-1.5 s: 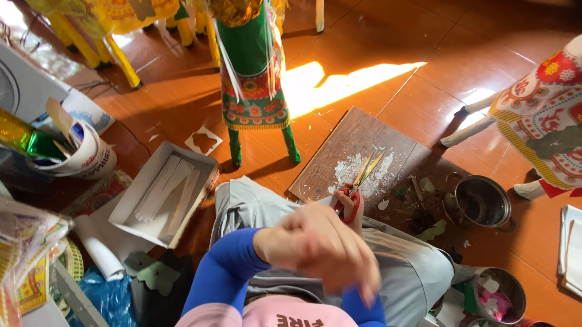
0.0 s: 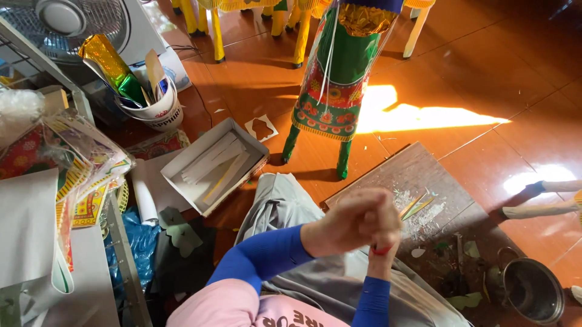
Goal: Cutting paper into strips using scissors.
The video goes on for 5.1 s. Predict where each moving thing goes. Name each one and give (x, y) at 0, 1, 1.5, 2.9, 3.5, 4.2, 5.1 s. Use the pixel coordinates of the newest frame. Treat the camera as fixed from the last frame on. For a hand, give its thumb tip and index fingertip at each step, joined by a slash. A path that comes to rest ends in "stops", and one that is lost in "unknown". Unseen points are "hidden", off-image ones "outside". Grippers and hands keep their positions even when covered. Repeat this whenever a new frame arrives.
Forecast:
red-handled scissors: (397, 221) (378, 216) (398, 219) (404, 220) (405, 224) (382, 221) (379, 220)
small white paper piece: hidden (351, 232) (354, 232) (361, 230) (363, 230) (344, 236) (341, 236)
left hand: (378, 196)/(365, 225) (353, 225)/(351, 222) (343, 229)/(342, 227) (346, 228)/(344, 227) (333, 221)/(332, 219) (323, 226)/(323, 222) (343, 230)/(342, 227)
right hand: (380, 225)/(379, 217) (358, 220)/(369, 212) (376, 220)/(387, 212) (384, 222)/(394, 216) (386, 223)/(397, 218) (364, 225)/(373, 216) (359, 223)/(369, 215)

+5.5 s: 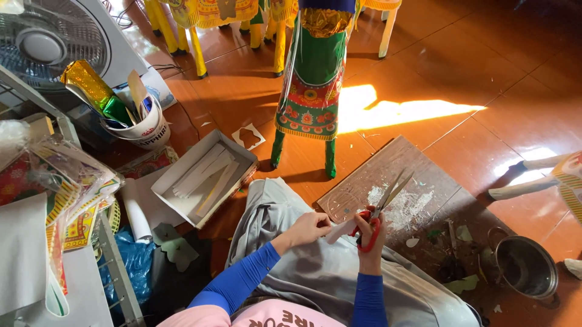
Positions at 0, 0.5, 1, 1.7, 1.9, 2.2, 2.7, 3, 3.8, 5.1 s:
red-handled scissors: (376, 213) (381, 212) (386, 210) (361, 212) (361, 212) (373, 212) (388, 210) (368, 209) (314, 208) (319, 208)
small white paper piece: (341, 230) (343, 229) (345, 226) (334, 231) (329, 233) (337, 228) (346, 224) (339, 220) (307, 164) (321, 177)
left hand: (330, 230)/(327, 229) (328, 231)/(326, 230) (322, 227)/(321, 227) (335, 225)/(334, 224) (336, 224)/(334, 222) (333, 225)/(331, 223) (326, 223)/(324, 223) (330, 227)/(327, 222) (305, 172)/(306, 164) (314, 181)/(313, 178)
right hand: (358, 216)/(367, 207) (362, 216)/(371, 207) (367, 213)/(376, 204) (345, 218)/(352, 208) (343, 218)/(351, 208) (354, 215)/(363, 206) (367, 213)/(377, 207) (353, 212)/(362, 204) (307, 218)/(306, 208) (310, 221)/(311, 218)

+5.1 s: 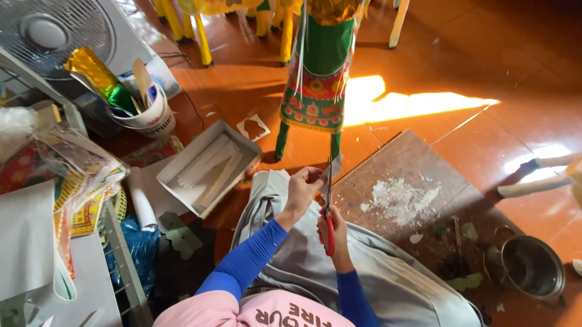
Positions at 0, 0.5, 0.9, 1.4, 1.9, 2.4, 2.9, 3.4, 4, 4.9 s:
small white paper piece: (331, 173) (332, 175) (339, 158) (334, 166) (335, 167) (330, 161) (332, 163) (332, 163) stops
right hand: (319, 217)/(320, 214) (322, 215)/(322, 211) (323, 213)/(321, 206) (320, 210)/(318, 202) (318, 209)/(318, 209) (316, 210)/(318, 202) (317, 206)/(319, 207) (317, 210)/(318, 202) (319, 205)/(320, 207) (320, 202)/(322, 203)

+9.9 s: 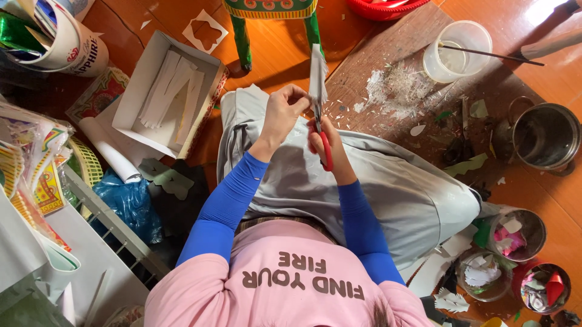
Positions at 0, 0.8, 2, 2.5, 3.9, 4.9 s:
small white paper piece: (317, 74) (314, 72) (311, 77) (283, 74) (307, 91) (325, 101)
left hand: (309, 97)/(309, 100) (308, 97)/(308, 100) (301, 94)/(300, 88) (291, 86)/(295, 85) (300, 91)/(302, 93) (306, 95)/(304, 94)
right hand: (310, 133)/(309, 127) (307, 134)/(306, 123) (303, 133)/(306, 127) (298, 135)/(304, 125) (305, 135)/(304, 124) (303, 130)/(309, 122)

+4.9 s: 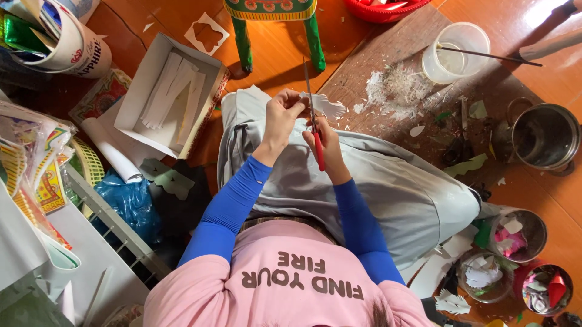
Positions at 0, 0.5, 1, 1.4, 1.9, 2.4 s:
red-handled scissors: (313, 120) (310, 121) (314, 127) (316, 129) (313, 131) (360, 128)
small white paper piece: (324, 105) (318, 106) (318, 107) (315, 107) (297, 89) (308, 121)
left hand: (305, 99)/(303, 99) (299, 94)/(299, 95) (300, 95)/(301, 95) (301, 94)/(302, 98) (282, 84)/(282, 84) (307, 111)/(308, 108)
right hand: (302, 134)/(309, 126) (304, 139)/(304, 129) (307, 140)/(305, 132) (309, 139)/(307, 134) (310, 145)/(308, 137) (343, 142)/(351, 132)

